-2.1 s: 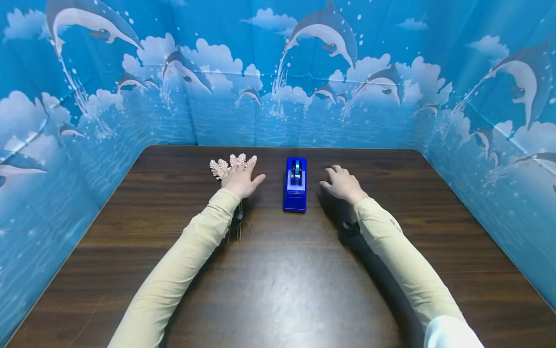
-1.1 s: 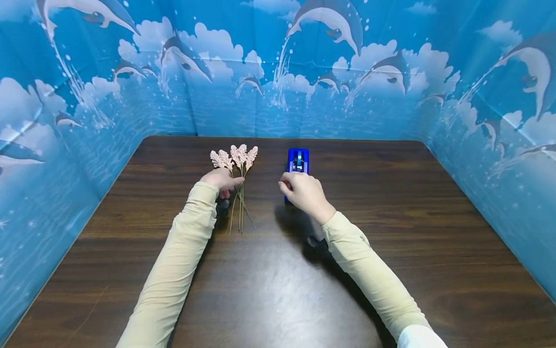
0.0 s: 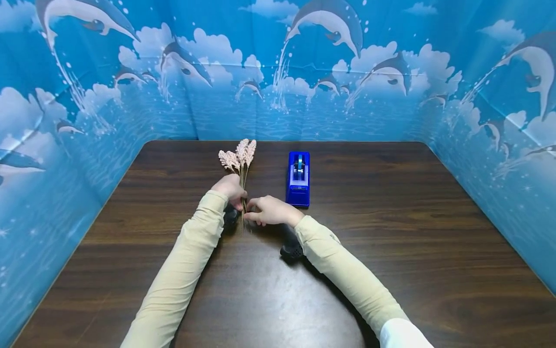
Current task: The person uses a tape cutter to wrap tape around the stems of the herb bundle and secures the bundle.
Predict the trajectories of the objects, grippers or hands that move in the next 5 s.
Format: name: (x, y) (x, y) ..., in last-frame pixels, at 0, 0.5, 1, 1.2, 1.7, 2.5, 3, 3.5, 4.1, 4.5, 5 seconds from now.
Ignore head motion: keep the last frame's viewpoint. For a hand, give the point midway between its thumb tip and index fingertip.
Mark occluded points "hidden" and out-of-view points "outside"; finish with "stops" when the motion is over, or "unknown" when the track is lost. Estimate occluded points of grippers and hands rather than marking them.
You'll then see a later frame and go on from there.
pink flower herb bundle: (242, 172) (238, 145) (229, 136) (230, 134) (221, 147) (217, 176) (220, 180) (228, 181) (233, 187) stops
left hand: (236, 197) (247, 173) (253, 162) (258, 161) (259, 171) (271, 181) (270, 186) (273, 191) (282, 195) stops
right hand: (239, 216) (249, 197) (255, 176) (258, 174) (270, 174) (280, 182) (289, 185) (306, 173) (301, 179) (296, 173) (295, 169)

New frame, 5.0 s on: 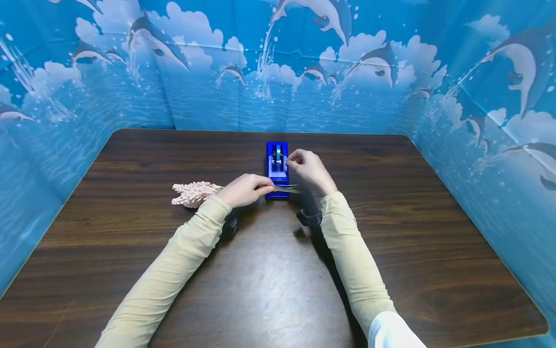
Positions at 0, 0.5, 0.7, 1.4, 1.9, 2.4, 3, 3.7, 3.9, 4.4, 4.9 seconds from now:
right hand: (281, 164) (274, 173) (276, 169) (277, 185) (273, 198) (274, 195) (281, 192) (282, 186) (281, 186) (280, 187) (276, 186)

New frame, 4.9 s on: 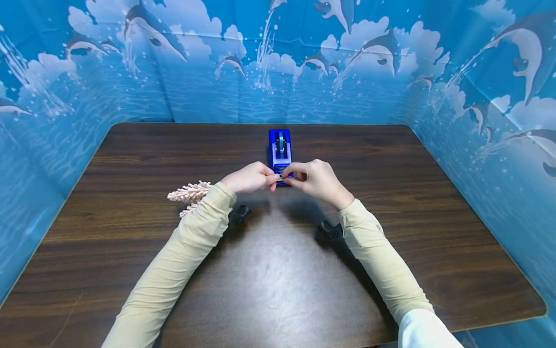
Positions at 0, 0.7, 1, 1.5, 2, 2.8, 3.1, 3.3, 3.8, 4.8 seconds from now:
left hand: (268, 183) (267, 188) (267, 190) (270, 190) (272, 190) (272, 193) stops
right hand: (278, 179) (277, 181) (277, 183) (278, 185) (280, 187) (286, 196) (286, 198) (285, 197) (284, 194) (280, 192)

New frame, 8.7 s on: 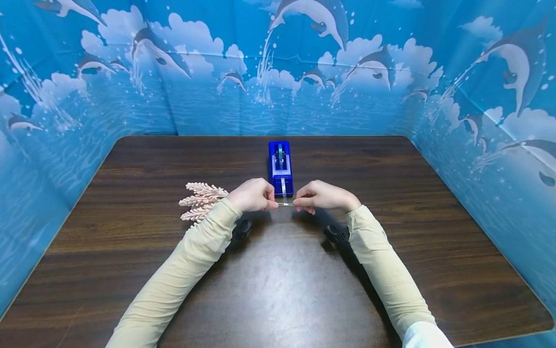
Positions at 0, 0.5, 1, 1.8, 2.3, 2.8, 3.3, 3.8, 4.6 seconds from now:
right hand: (290, 207) (291, 205) (290, 204) (292, 202) (291, 201) (291, 198) (291, 198) (291, 197) (291, 191)

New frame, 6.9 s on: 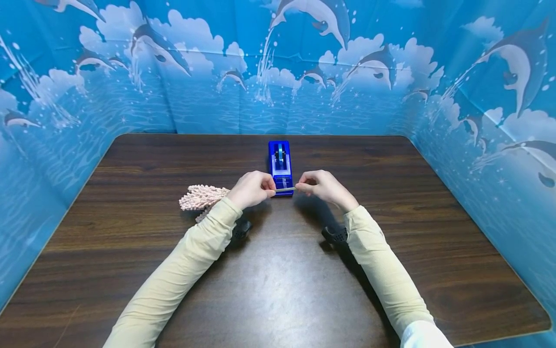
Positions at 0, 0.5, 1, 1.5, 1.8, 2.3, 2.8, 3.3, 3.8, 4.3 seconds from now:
pink flower herb bundle: (216, 196) (217, 193) (217, 193) (217, 195) (216, 196) (218, 194) (218, 192) (219, 193) (219, 187) (222, 185)

